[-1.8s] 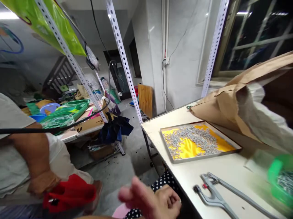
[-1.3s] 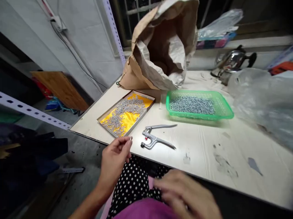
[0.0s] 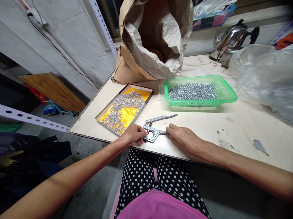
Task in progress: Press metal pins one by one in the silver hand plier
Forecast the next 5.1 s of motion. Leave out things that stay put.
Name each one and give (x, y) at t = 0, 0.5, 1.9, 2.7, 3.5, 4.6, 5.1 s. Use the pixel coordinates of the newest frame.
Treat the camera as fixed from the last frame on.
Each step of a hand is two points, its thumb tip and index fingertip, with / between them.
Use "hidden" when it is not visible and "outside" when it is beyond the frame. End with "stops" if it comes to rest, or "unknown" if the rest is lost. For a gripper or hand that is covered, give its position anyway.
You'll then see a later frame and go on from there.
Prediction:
silver hand plier: (156, 131) (156, 131) (157, 137) (159, 137) (164, 133) (159, 132) (160, 130)
small metal pin: (147, 134) (146, 136) (149, 143) (149, 144) hidden hidden (171, 74)
left hand: (147, 133)/(146, 136) (146, 134)/(146, 137) (148, 144)/(146, 147) (150, 144)/(146, 146) (167, 136)/(164, 127) (149, 138)/(149, 138) (165, 79)/(162, 87)
right hand: (169, 134)/(170, 136) (171, 136)/(170, 138) (166, 122)/(166, 123) (170, 145)/(170, 128) (172, 135)/(169, 126) (170, 134)/(168, 137) (171, 132)/(168, 135)

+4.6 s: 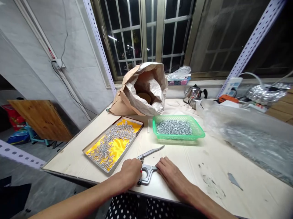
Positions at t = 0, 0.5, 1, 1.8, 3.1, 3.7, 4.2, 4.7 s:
small metal pin: hidden hidden hidden (124, 144) hidden hidden (140, 169) (140, 173)
left hand: (138, 174)/(139, 174) (152, 120)/(150, 125) (125, 145)/(124, 147) (126, 143)/(124, 147) (128, 172)/(133, 172) (133, 167)/(134, 170) (142, 166)/(140, 170) (141, 173)/(139, 175)
right hand: (159, 169)/(158, 172) (160, 167)/(157, 170) (159, 169)/(156, 169) (133, 144)/(133, 143) (156, 169)/(154, 168) (161, 166)/(159, 170) (162, 168)/(159, 171) (162, 169)/(159, 173)

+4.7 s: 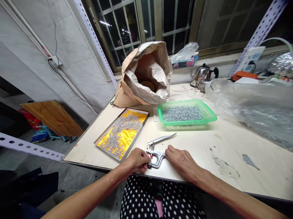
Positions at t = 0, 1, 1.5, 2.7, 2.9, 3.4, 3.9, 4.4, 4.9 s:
silver hand plier: (159, 153) (161, 157) (162, 158) (166, 155) (165, 156) (158, 155) (165, 149) stops
small metal pin: (150, 160) (153, 167) (153, 168) hidden hidden hidden (158, 125) hidden hidden
left hand: (151, 160)/(150, 162) (152, 169)/(151, 170) (152, 169)/(151, 170) (171, 157)/(166, 152) (171, 156)/(165, 151) (156, 159)/(149, 164) (155, 129)/(152, 127) (129, 136)/(128, 141) (131, 135)/(133, 139)
right hand: (172, 155)/(170, 158) (171, 160)/(170, 159) (171, 165)/(164, 141) (174, 154)/(172, 151) (172, 153)/(171, 151) (169, 157)/(164, 155) (175, 150)/(173, 154) stops

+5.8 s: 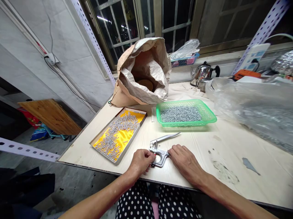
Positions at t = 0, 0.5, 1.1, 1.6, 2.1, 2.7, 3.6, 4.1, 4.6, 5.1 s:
silver hand plier: (162, 151) (162, 153) (163, 157) (163, 158) (163, 160) (163, 164) (164, 163) (165, 163) (169, 159) (166, 156)
small metal pin: (154, 159) (154, 161) (157, 167) (156, 168) (156, 171) (153, 170) (153, 170) (154, 170) hidden hidden
left hand: (155, 155)/(154, 161) (153, 159)/(153, 163) (159, 165)/(156, 173) (157, 167)/(157, 171) (157, 170)/(155, 174) (152, 171)/(152, 174) (152, 171)/(153, 173) (155, 167)/(153, 169) (172, 169)/(171, 154) (173, 162)/(169, 149)
right hand: (173, 153)/(171, 157) (172, 154)/(171, 158) (174, 156)/(173, 161) (174, 159)/(173, 163) (164, 143)/(164, 144) (174, 150)/(168, 147) (171, 174)/(171, 146) (173, 170)/(173, 154) (177, 167)/(173, 154) (173, 159)/(170, 150)

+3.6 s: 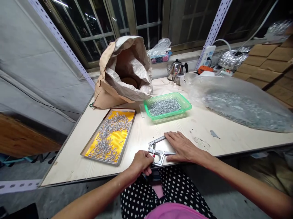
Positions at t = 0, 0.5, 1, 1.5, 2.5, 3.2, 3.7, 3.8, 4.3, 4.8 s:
silver hand plier: (160, 151) (161, 151) (164, 147) (161, 145) (153, 147) (151, 145) (156, 147) stops
small metal pin: hidden hidden hidden hidden hidden hidden (145, 149) (148, 152) (150, 155) (149, 154)
left hand: (152, 161)/(153, 162) (154, 156)/(153, 159) (168, 153)/(164, 142) (168, 148)/(162, 139) (122, 143)/(123, 140) (120, 141)/(121, 146) (147, 149)/(145, 151) (151, 149)/(147, 152) (153, 151)/(148, 156) (150, 152)/(149, 154)
right hand: (167, 158)/(164, 135) (169, 154)/(166, 142) (171, 151)/(166, 142) (167, 146)/(163, 139) (157, 154)/(152, 153) (149, 147)/(149, 150) (166, 146)/(165, 146) (168, 149)/(167, 151) (169, 147)/(169, 152) (171, 148)/(169, 152)

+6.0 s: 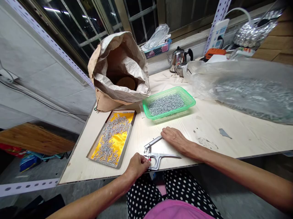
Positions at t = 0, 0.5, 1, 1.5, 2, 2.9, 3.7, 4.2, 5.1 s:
silver hand plier: (157, 154) (158, 154) (158, 154) (162, 152) (155, 147) (149, 149) (141, 155) (148, 148) (151, 148)
small metal pin: (149, 163) (150, 163) (149, 164) hidden hidden hidden (135, 134) hidden hidden
left hand: (150, 163)/(148, 168) (153, 164)/(148, 167) (153, 163)/(147, 167) (161, 160)/(161, 142) (158, 148)/(158, 146) (130, 157)/(132, 157) (111, 146)/(113, 148) (110, 142)/(113, 145) (145, 155)/(143, 158)
right hand: (166, 136)/(165, 138) (168, 136)/(167, 140) (166, 155)/(168, 147) (165, 157)/(164, 144) (161, 145)/(161, 144) (159, 150)/(155, 147) (137, 135)/(137, 135) (158, 149)/(156, 150) (163, 148)/(160, 152)

